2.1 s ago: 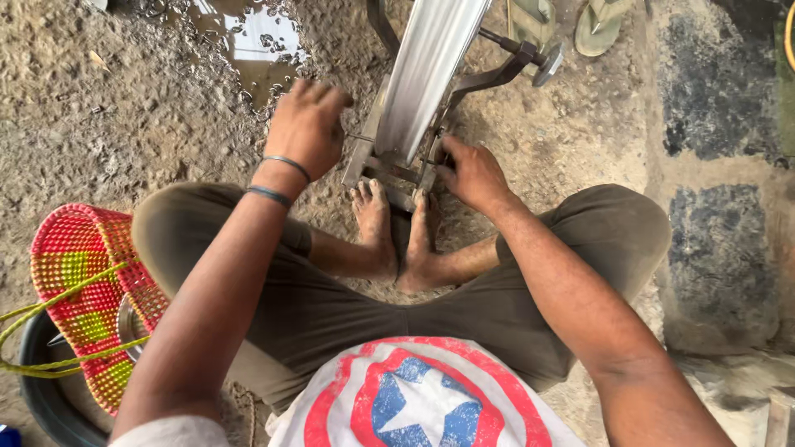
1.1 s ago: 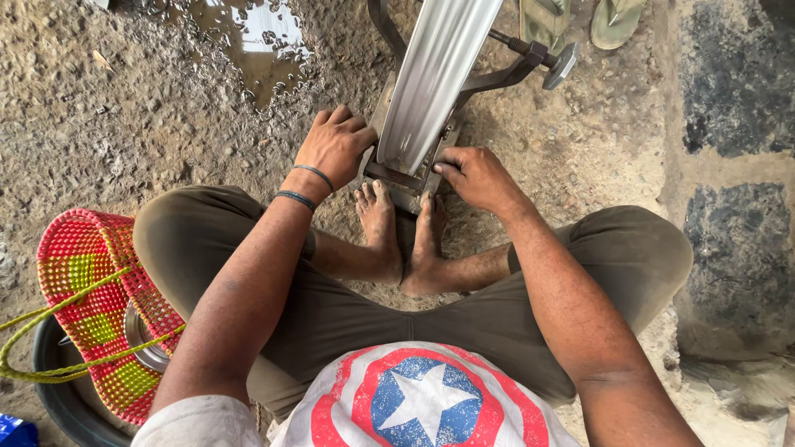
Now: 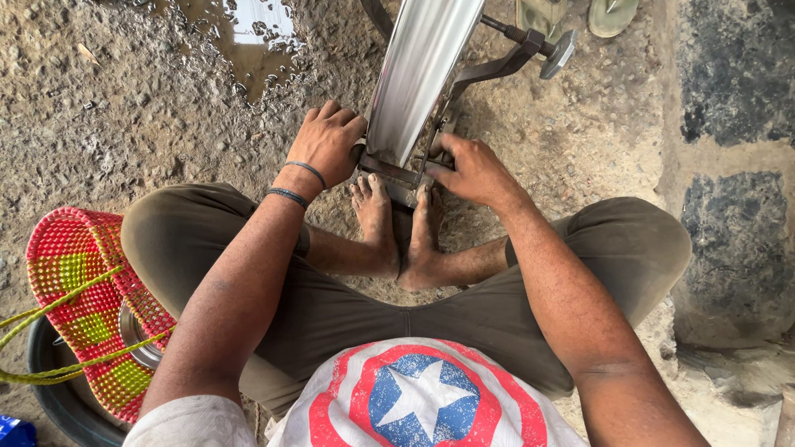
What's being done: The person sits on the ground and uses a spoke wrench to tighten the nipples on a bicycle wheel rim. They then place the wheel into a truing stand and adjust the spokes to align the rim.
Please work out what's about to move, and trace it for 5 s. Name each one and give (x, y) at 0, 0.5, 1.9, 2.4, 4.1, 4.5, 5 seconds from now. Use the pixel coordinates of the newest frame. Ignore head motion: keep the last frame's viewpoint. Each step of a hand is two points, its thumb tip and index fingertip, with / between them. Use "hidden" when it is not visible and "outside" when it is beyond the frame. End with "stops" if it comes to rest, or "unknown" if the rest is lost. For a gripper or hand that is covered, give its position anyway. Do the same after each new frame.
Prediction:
silver spoked wheel: (425, 56) (425, 56) (454, 46) (474, 55) outside outside hidden
left hand: (358, 146)/(360, 130) (359, 147)/(360, 132) (394, 147)/(396, 137) (416, 156)/(417, 147) (384, 158)/(380, 132) (349, 71)/(334, 54) outside
right hand: (430, 168)/(434, 158) (430, 167)/(432, 153) (476, 124)/(467, 111) (432, 121)/(433, 99) (448, 58)/(451, 72) outside unknown

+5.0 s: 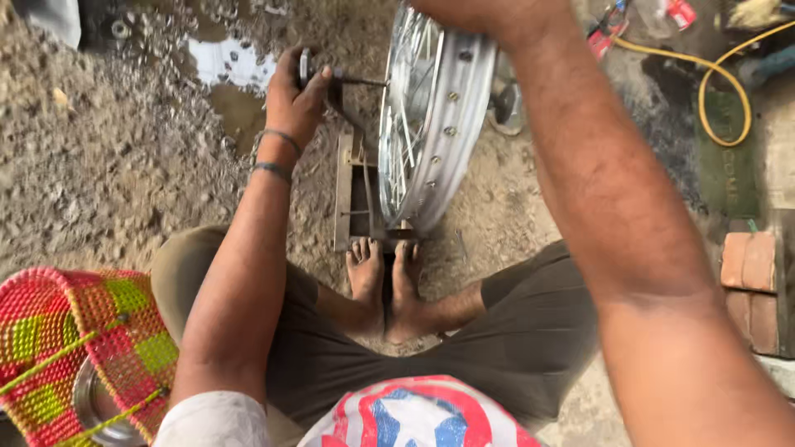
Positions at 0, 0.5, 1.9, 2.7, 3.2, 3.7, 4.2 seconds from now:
silver spoked wheel: hidden hidden (367, 90) (307, 90) (307, 90) (315, 87) (294, 97)
left hand: (324, 76)/(311, 54) (324, 110)/(298, 72) (372, 206)/(368, 199) (318, 167)/(317, 171) (305, 140)/(328, 142) (327, 147)/(340, 149) (285, 145)/(307, 145)

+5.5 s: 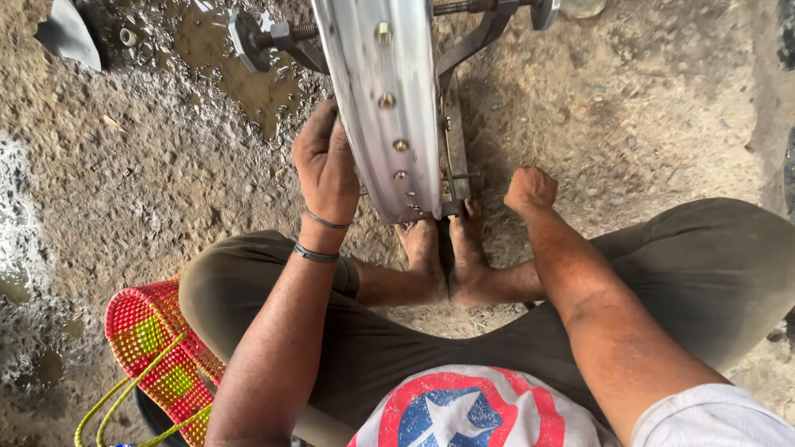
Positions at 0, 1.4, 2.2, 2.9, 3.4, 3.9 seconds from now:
silver spoked wheel: (386, 81) (420, 97) (392, 118) (399, 133) (407, 127) (391, 137)
small dark spoke wrench: hidden (440, 197) (439, 201) (438, 212) (439, 214) (437, 206)
left hand: (345, 118)/(354, 98) (378, 35)/(378, 19) (355, 218)/(367, 197) (377, 234)/(373, 223) (379, 233)/(377, 223) (370, 239)/(357, 215)
right hand: (517, 191)/(521, 186) (437, 202)/(445, 196) (439, 217)/(444, 204) (438, 220)/(444, 212) stops

